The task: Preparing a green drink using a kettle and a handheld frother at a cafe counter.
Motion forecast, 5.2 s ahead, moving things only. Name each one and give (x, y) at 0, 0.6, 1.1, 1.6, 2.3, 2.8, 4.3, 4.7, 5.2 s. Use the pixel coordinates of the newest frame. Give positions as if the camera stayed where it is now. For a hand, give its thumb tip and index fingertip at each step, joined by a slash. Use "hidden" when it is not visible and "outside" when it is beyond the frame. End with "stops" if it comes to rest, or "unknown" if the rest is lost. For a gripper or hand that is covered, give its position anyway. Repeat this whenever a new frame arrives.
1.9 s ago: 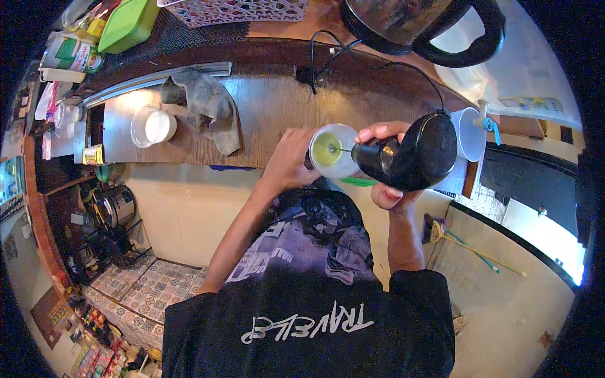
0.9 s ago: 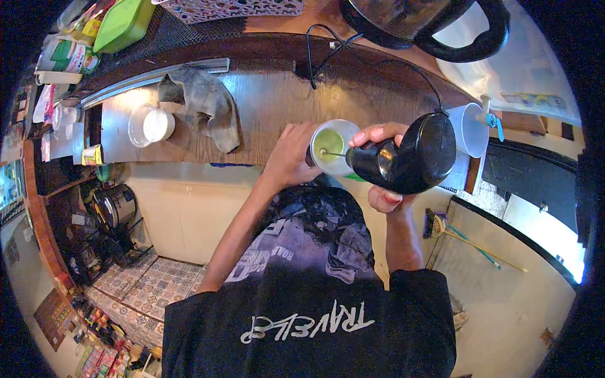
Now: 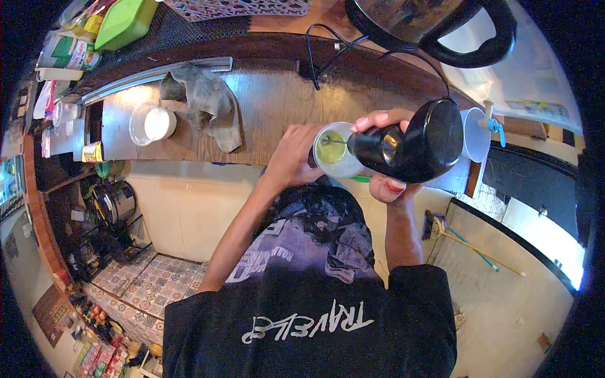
black corded handheld frother: (406, 147) (416, 150) (415, 161) (410, 163) (420, 160) (415, 167) (414, 160) (415, 162) (417, 167)
right hand: (400, 206)/(416, 124) (395, 192)/(400, 114) (400, 212)/(413, 132) (397, 215)/(409, 134) (402, 210)/(420, 126) (401, 217)/(414, 138) (389, 206)/(404, 128) (394, 214)/(414, 132) (395, 217)/(412, 134)

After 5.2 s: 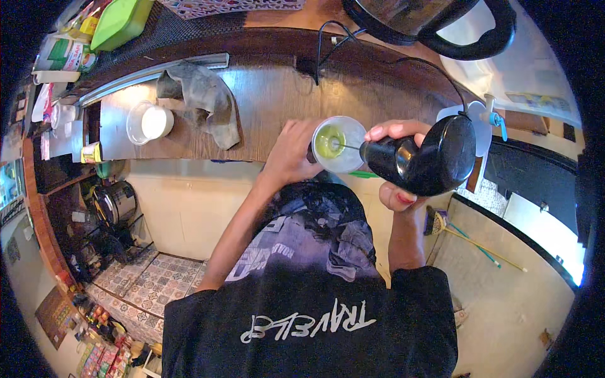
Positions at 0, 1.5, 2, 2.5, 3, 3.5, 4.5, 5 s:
right hand: (395, 213)/(412, 127) (405, 213)/(425, 131) (390, 211)/(403, 128) (396, 212)/(414, 127) unknown

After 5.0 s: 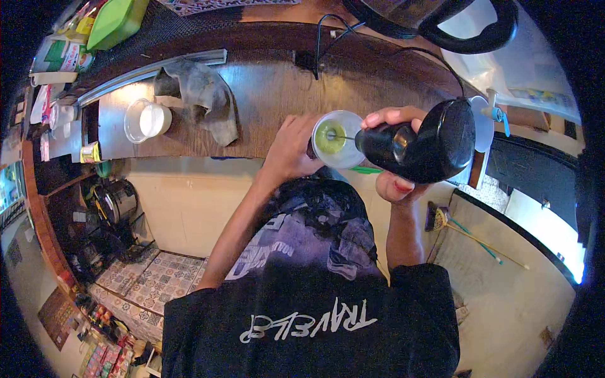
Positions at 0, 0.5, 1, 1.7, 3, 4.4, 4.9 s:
right hand: (401, 201)/(414, 116) (390, 202)/(401, 114) (396, 206)/(410, 120) (390, 203)/(407, 116) (404, 215)/(428, 134) (395, 208)/(418, 134) (395, 209)/(416, 128)

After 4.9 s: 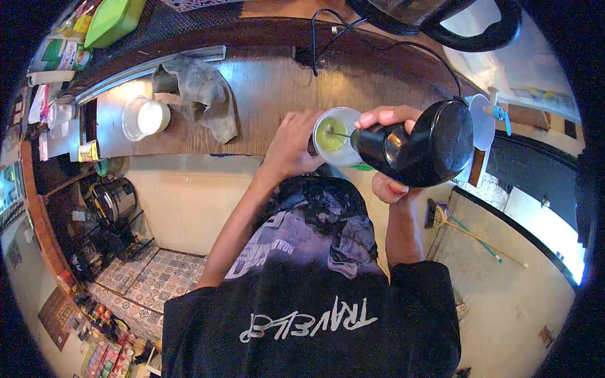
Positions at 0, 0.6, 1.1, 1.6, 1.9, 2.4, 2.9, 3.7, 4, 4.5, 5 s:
clear plastic cup with green drink: (337, 136) (340, 137) (338, 137) (339, 137) (335, 139) (310, 146) (289, 143) (302, 158) (294, 162) (281, 168) (273, 174)
black corded handheld frother: (413, 148) (422, 147) (420, 162) (459, 166) (458, 167) (514, 213) (532, 272) (528, 282) (504, 308) (468, 346) (456, 364)
left hand: (327, 152)/(330, 114) (327, 153)/(331, 113) (327, 153)/(331, 113) (327, 153)/(328, 114) (328, 152)/(325, 114) (318, 147)/(258, 101) (302, 157)/(242, 87) (325, 175)/(243, 100) unknown
right hand: (397, 206)/(420, 126) (396, 206)/(418, 117) (397, 213)/(419, 129) (473, 231)/(497, 144) (470, 229)/(497, 140) (519, 298)/(571, 209) unknown

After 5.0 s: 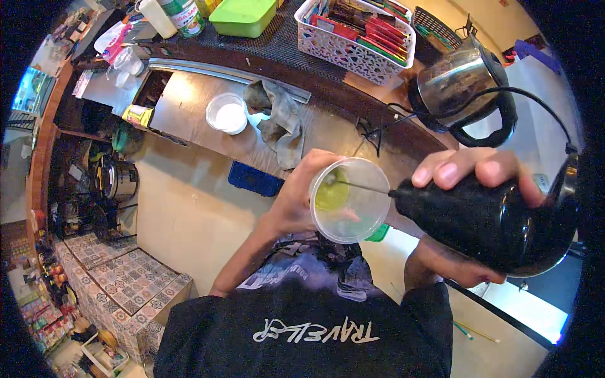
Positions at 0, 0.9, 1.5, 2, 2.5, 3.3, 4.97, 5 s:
clear plastic cup with green drink: (346, 198) (321, 194) (313, 197) (315, 200) (316, 202) (319, 200) (316, 206) (316, 206)
black corded handheld frother: (484, 222) (437, 240) (431, 242) (418, 241) (417, 238) (427, 244) (410, 239) (411, 239)
left hand: (352, 218)/(341, 160) (326, 220)/(319, 159) (321, 227)/(308, 156) (320, 225)/(314, 164) (319, 226)/(314, 167) (323, 223)/(318, 164) (319, 229)/(318, 170) (319, 229)/(318, 170)
right hand: (525, 258)/(527, 172) (485, 273)/(482, 190) (484, 269)/(479, 193) (470, 264)/(454, 192) (469, 257)/(448, 193) (476, 252)/(454, 202) (465, 235)/(416, 214) (465, 234)/(416, 213)

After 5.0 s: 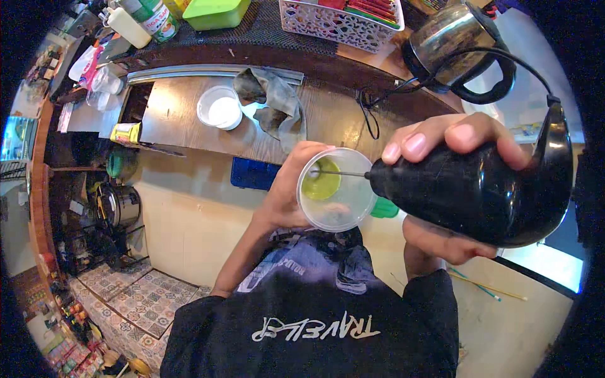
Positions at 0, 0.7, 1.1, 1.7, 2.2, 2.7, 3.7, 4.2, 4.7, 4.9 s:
clear plastic cup with green drink: (334, 187) (332, 187) (334, 188) (335, 189) (332, 185) (347, 185) (380, 178) (378, 183) (382, 178) (383, 179)
black corded handheld frother: (469, 192) (475, 210) (470, 227) (470, 211) hidden hidden hidden hidden hidden hidden
left hand: (341, 211)/(329, 147) (342, 214)/(327, 149) (342, 215)/(328, 150) (343, 213)/(330, 150) (342, 211)/(327, 148) (354, 211)/(342, 147) (390, 193)/(371, 144) (377, 202)/(364, 139) (374, 207)/(372, 140) (380, 202)/(379, 148)
right hand: (515, 177)/(477, 157) (515, 189)/(485, 165) (507, 196)/(476, 175) (509, 166)/(462, 166) unknown

